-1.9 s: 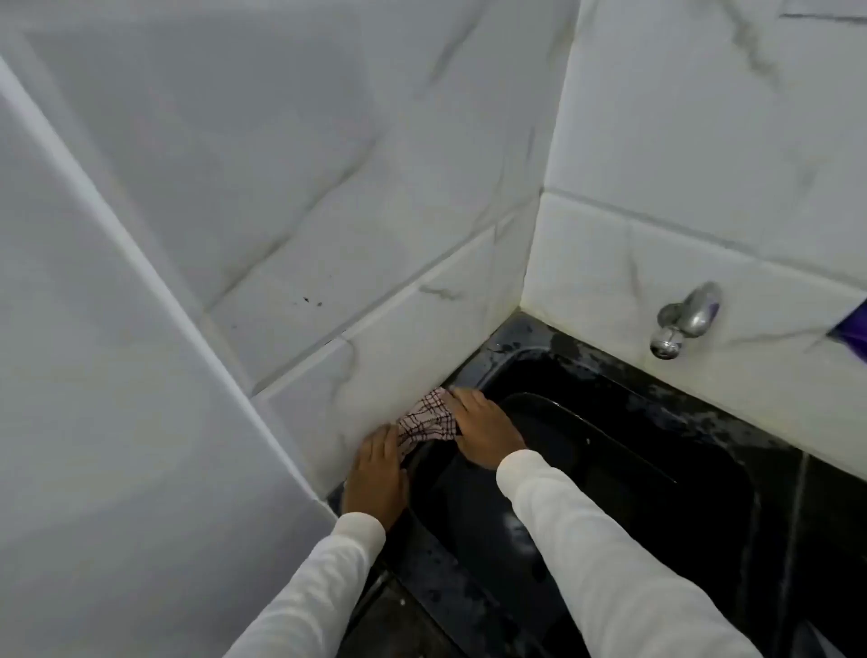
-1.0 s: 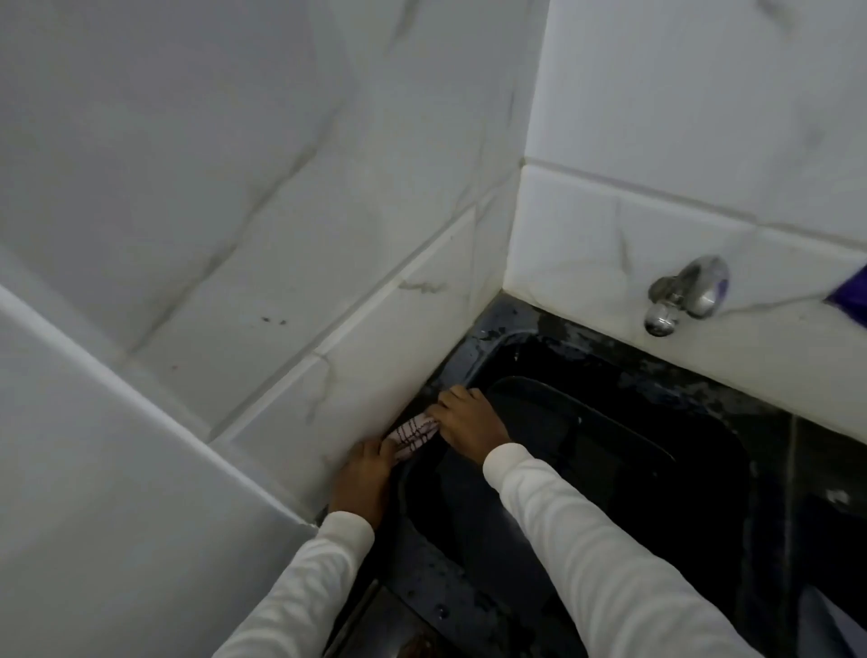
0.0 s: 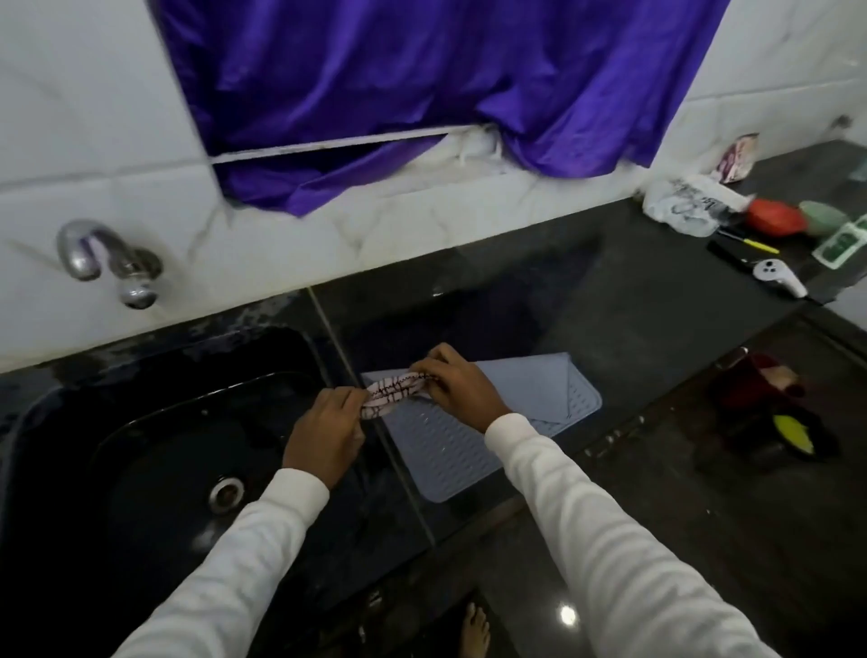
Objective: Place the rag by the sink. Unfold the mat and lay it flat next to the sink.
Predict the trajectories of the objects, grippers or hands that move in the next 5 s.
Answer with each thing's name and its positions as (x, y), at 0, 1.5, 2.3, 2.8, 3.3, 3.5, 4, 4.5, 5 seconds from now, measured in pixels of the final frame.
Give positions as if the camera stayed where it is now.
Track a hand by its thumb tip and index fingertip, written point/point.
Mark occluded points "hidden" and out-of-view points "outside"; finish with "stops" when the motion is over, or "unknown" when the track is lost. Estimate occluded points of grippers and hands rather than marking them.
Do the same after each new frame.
checkered rag: (394, 391) (594, 341) stops
gray-blue silicone mat: (477, 421) (477, 421) (477, 421) (484, 414) (484, 407) (477, 401) (477, 400) (476, 394) (474, 388)
left hand: (349, 440)/(364, 403) (553, 326)/(571, 317) (550, 338)/(561, 319) (384, 385)/(381, 359) (383, 384)/(379, 365) (381, 380)/(374, 356) (366, 370)/(367, 357) (361, 358)/(359, 344) (359, 351)/(370, 348)
right hand: (425, 385)/(413, 368) (613, 376)/(610, 352) (603, 377)/(611, 356) (553, 375)/(557, 366) (544, 324)/(545, 331) (541, 328)/(545, 336) (541, 330)/(540, 333) (541, 327)/(536, 324) (538, 322)/(537, 318)

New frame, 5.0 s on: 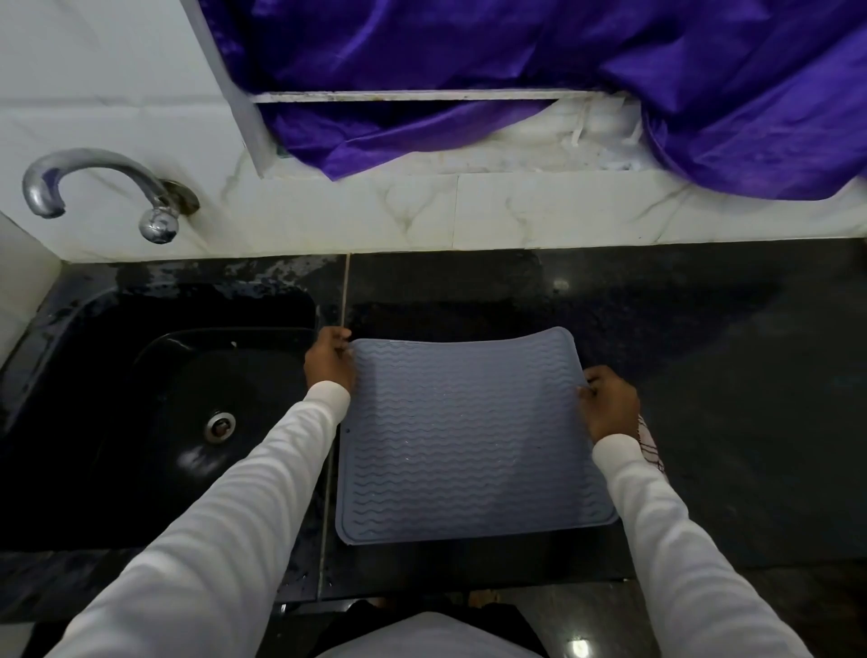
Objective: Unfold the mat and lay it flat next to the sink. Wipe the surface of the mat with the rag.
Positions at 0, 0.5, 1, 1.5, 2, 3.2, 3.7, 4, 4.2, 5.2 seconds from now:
checkered rag: (648, 442) (648, 442) (617, 418) (641, 430) (345, 359) (482, 370) (562, 368) (540, 353) (449, 340) (502, 373)
left hand: (342, 350)/(355, 350) (347, 357)/(357, 355) (367, 391)/(368, 366) (368, 396)/(366, 369) (347, 379)/(355, 365) (345, 390)/(355, 353) (361, 381)/(360, 351) (357, 382)/(360, 351) stops
right hand: (584, 389)/(585, 382) (585, 384)/(587, 369) (615, 443)/(630, 401) (643, 391)/(641, 374) (347, 340)/(357, 334) (494, 357)/(492, 332) (560, 331)/(581, 345) (545, 328)/(553, 336) (458, 329)/(458, 308) (502, 357)/(504, 355)

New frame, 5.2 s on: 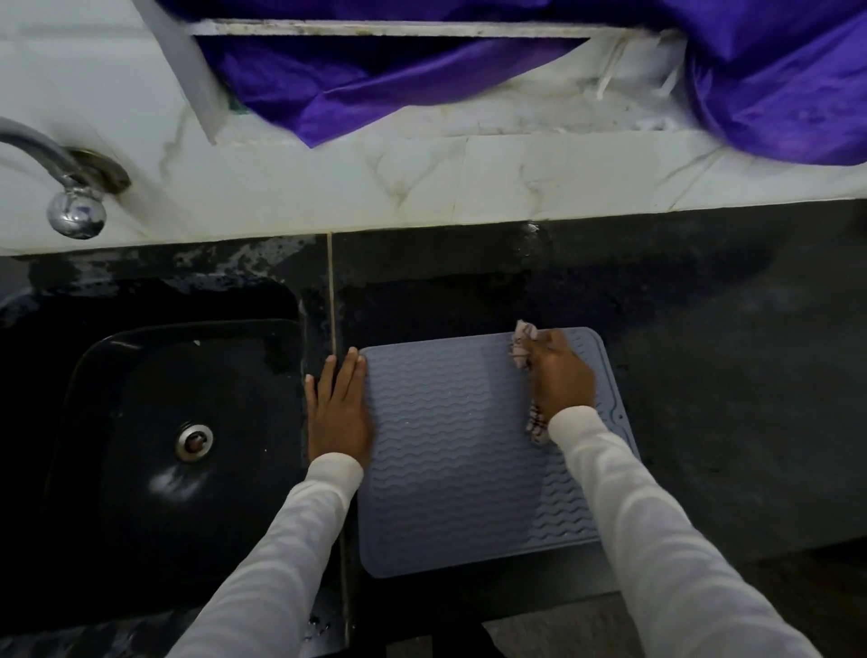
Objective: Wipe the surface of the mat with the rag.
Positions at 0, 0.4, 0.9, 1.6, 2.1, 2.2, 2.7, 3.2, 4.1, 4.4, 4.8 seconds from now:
checkered rag: (531, 381) (591, 377) (581, 373) (393, 389) (538, 373) (569, 372) (599, 371) (407, 402) (471, 398) (558, 391) (603, 391)
right hand: (522, 356)/(523, 352) (594, 346)/(596, 349) (583, 339)/(587, 340) (392, 376)/(384, 340) (539, 354)/(531, 339) (566, 350)/(562, 347) (603, 349)/(601, 344) (399, 365)/(393, 354) (466, 378)/(453, 363) (554, 372)/(540, 357) (601, 363)/(596, 361)

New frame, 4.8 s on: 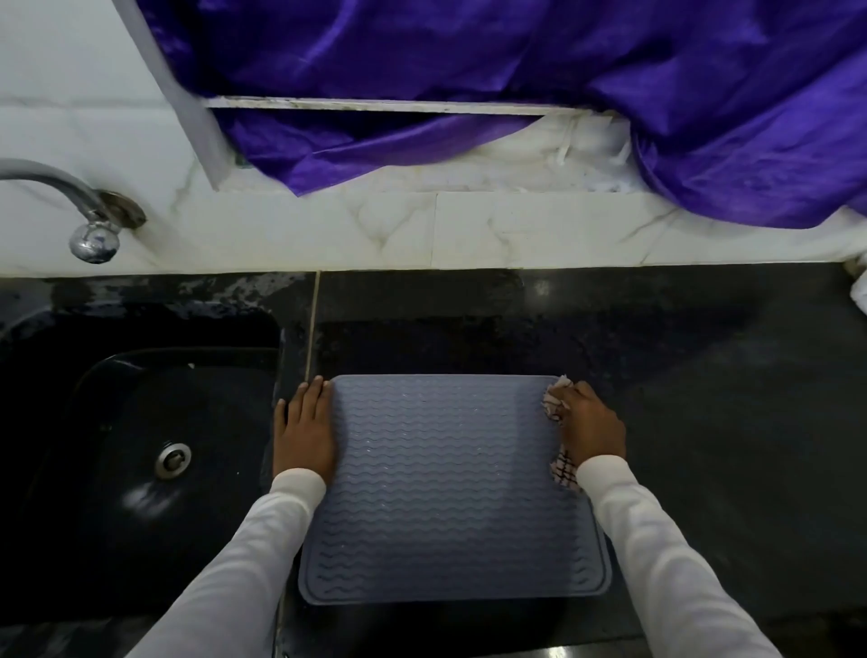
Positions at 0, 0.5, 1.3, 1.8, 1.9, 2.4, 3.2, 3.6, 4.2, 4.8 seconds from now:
checkered rag: (561, 431) (480, 436) (341, 417) (389, 440) (411, 439) (503, 442) (542, 425) (530, 421) (341, 425) (364, 443)
right hand: (559, 403)/(556, 401) (473, 404)/(467, 389) (339, 421)/(344, 394) (383, 417)/(379, 404) (405, 417)/(400, 404) (500, 417)/(494, 403) (548, 406)/(538, 382) (534, 382)/(525, 373) (353, 433)/(350, 394) (368, 433)/(362, 404)

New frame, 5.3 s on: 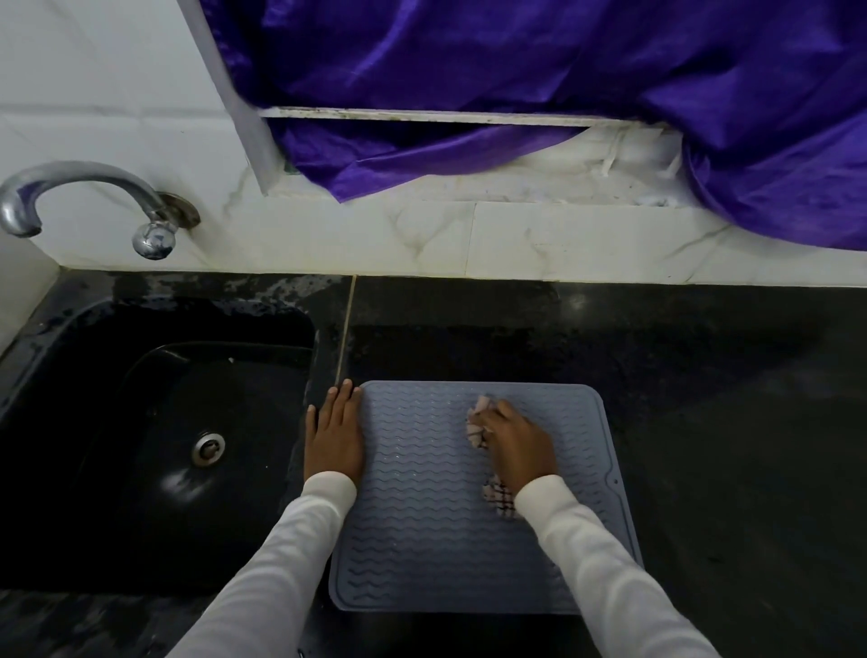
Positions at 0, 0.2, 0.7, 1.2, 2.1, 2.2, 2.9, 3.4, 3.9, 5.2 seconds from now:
checkered rag: (489, 454) (543, 459) (591, 468) (362, 430) (560, 470) (545, 465) (421, 481) (546, 477) (594, 469) (465, 462)
left hand: (352, 420)/(352, 384) (354, 422)/(352, 384) (356, 423)/(352, 384) (363, 428)/(352, 386) (359, 447)/(353, 391) (363, 437)/(346, 385) (354, 425)/(353, 385) (353, 462)/(356, 401) (366, 462)/(362, 399) (359, 428)/(361, 389)
right hand: (481, 432)/(472, 422) (538, 433)/(526, 427) (586, 430)/(585, 427) (366, 448)/(379, 405) (571, 436)/(574, 429) (546, 432)/(552, 429) (423, 451)/(425, 434) (544, 441)/(546, 442) (610, 441)/(611, 432) (464, 440)/(457, 432)

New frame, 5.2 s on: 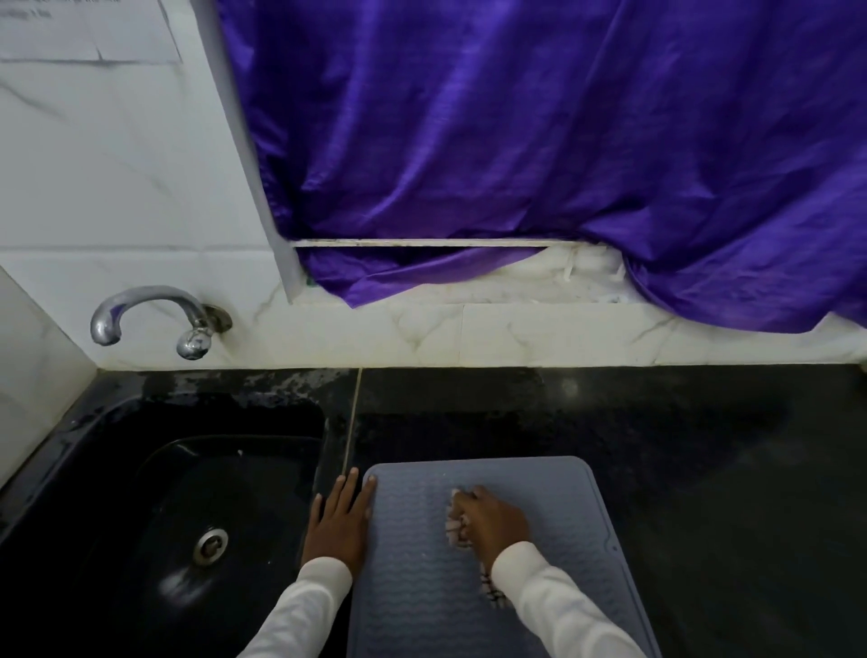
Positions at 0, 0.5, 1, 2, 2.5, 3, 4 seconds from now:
checkered rag: (467, 540) (599, 548) (600, 546) (395, 541) (541, 529) (587, 533) (402, 561)
right hand: (466, 517)/(458, 509) (579, 515)/(590, 524) (594, 514)/(590, 504) (394, 525)/(394, 487) (531, 507)/(523, 491) (580, 503)/(578, 486) (405, 544)/(397, 505)

